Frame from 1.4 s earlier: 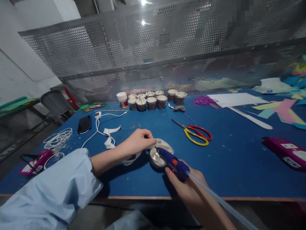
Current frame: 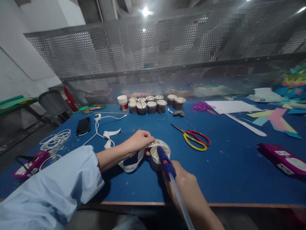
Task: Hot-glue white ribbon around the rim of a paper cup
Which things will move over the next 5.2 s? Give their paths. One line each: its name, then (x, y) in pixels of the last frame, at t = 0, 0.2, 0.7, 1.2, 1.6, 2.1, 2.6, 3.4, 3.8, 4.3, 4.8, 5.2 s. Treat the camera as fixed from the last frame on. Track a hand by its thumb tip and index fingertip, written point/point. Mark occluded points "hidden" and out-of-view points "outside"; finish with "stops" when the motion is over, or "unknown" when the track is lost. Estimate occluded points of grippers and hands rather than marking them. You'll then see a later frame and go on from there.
brown-wrapped paper cup: (157, 158) (158, 160) (160, 158) (161, 157) (159, 159) (160, 159) (160, 159) (163, 164) (163, 162) (162, 161) (160, 163) (162, 166)
blue hot glue gun: (166, 163) (175, 167) (189, 154) (186, 153) (188, 158) (206, 162) (197, 150) (173, 142) (173, 143) (171, 142) (171, 143) (202, 140)
white printed ribbon: (125, 167) (125, 169) (123, 165) (123, 164) (114, 150) (113, 149) (113, 150) (112, 150) (112, 150) (112, 149) (120, 171) (112, 154)
left hand: (156, 141)/(150, 143) (155, 142)/(149, 144) (155, 142)/(152, 145) (156, 145)/(155, 148) (151, 148)/(150, 150) (152, 147)/(157, 147) (155, 146)/(155, 150) (159, 149)/(157, 155) (158, 152)/(159, 153) (156, 148)/(157, 150) (154, 151)/(150, 152) (155, 159)/(155, 161)
right hand: (169, 170)/(166, 170) (172, 171)/(171, 175) (179, 156)/(175, 165) (171, 154)/(171, 154) (171, 158)/(170, 157) (185, 157)/(180, 155) (179, 149)/(174, 151) (166, 152)/(169, 146) (168, 152)/(170, 148) (167, 149)/(170, 146) (164, 152)/(168, 148) (191, 143)/(190, 147)

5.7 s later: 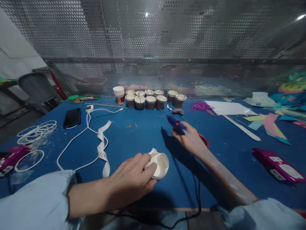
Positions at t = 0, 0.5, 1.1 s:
brown-wrapped paper cup: (159, 165) (155, 159) (153, 157)
blue hot glue gun: (176, 125) (165, 127) (166, 132)
white printed ribbon: (103, 155) (103, 151) (103, 149)
red and yellow scissors: (204, 141) (204, 141) (189, 138)
left hand: (151, 175)/(153, 169) (148, 173)/(147, 164) (147, 160)/(149, 151)
right hand: (172, 130)/(176, 130) (164, 132)/(165, 134) (195, 144)/(192, 138)

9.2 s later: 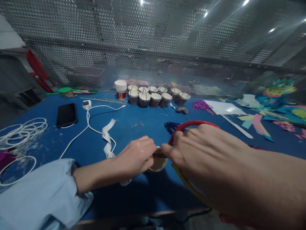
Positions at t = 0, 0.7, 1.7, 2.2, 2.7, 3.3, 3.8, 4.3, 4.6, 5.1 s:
brown-wrapped paper cup: (158, 162) (156, 162) (153, 157) stops
white printed ribbon: (108, 149) (109, 149) (120, 167) (126, 128) (155, 104) (164, 113) (173, 111) (201, 102) (200, 106) (200, 106)
red and yellow scissors: (178, 148) (175, 143) (227, 142) (242, 142) (214, 142) (216, 142) (215, 141) (215, 142) (214, 142) (221, 147)
left hand: (153, 152)/(151, 160) (151, 152)/(149, 161) (147, 124)/(144, 128) (136, 71)/(135, 77) (190, 40)/(190, 44) (156, 118)/(159, 107) (181, 107)/(178, 108) (198, 105)/(199, 96) (192, 101)/(194, 98) (127, 148)/(137, 135)
right hand: (190, 155)/(190, 169) (176, 154)/(176, 161) unknown

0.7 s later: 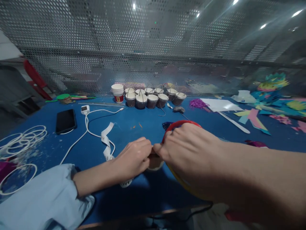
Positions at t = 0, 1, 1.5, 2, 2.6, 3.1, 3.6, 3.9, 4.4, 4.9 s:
white printed ribbon: (108, 152) (120, 170) (124, 130) (151, 106) (162, 114) (170, 112) (197, 101) (196, 105) stops
red and yellow scissors: (171, 142) (222, 138) (237, 137) (211, 139) (212, 140) (211, 139) (212, 140) (211, 139) (217, 143) (217, 143)
left hand: (149, 153)/(147, 162) (143, 126)/(141, 129) (130, 76)/(130, 81) (180, 44)/(179, 48) (154, 119)/(156, 108) (178, 107)/(175, 108) (193, 104)/(194, 95) (186, 101)/(189, 98) (126, 150)/(136, 137) (147, 174)/(147, 147)

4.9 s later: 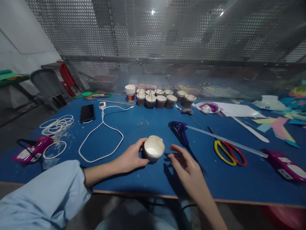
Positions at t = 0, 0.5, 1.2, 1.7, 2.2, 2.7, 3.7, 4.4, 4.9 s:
brown-wrapped paper cup: (154, 149) (157, 157) (155, 156) (155, 157) (156, 157) (158, 158) (157, 160) (158, 145) (159, 150)
blue hot glue gun: (179, 132) (179, 132) (179, 132) (179, 132) (179, 132) (179, 132) (183, 129) (194, 151) (178, 140)
left hand: (148, 162)/(151, 141) (146, 168)/(155, 148) (155, 144)/(156, 143) (155, 144)/(157, 144) (155, 147)/(167, 145) (158, 151)/(161, 154) (156, 153)/(161, 144) (153, 139)/(160, 137) (156, 146)/(159, 139)
right hand: (172, 157)/(171, 148) (180, 158)/(177, 153) (164, 147)/(162, 146) (164, 145)/(162, 146) (168, 157)/(162, 156) (201, 149)/(201, 146) (181, 134)/(180, 135) (182, 153)/(183, 151) (166, 145)/(172, 140)

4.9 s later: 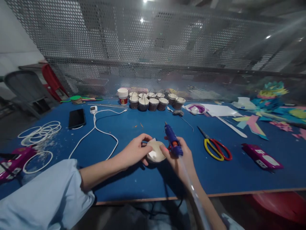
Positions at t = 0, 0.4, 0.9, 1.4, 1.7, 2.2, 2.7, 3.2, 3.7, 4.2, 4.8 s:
blue hot glue gun: (173, 141) (163, 135) (164, 133) (172, 133) (184, 139) (192, 153) (174, 158) (167, 154) (164, 152) stops
left hand: (152, 148)/(154, 141) (145, 145)/(148, 145) (146, 143)/(147, 145) (146, 141)/(155, 143) (144, 140)/(157, 145) (153, 141)/(154, 143) (153, 138)/(153, 139) (154, 138)/(153, 138) (153, 138)/(153, 137) (153, 138)/(152, 137) (151, 137)/(152, 136)
right hand: (162, 146)/(168, 141) (156, 143)/(160, 138) (156, 140)/(159, 138) (161, 136)/(164, 138) (171, 140)/(170, 141) (176, 158)/(174, 152) (173, 168)/(171, 169) (165, 162)/(166, 165) (161, 158)/(163, 165) stops

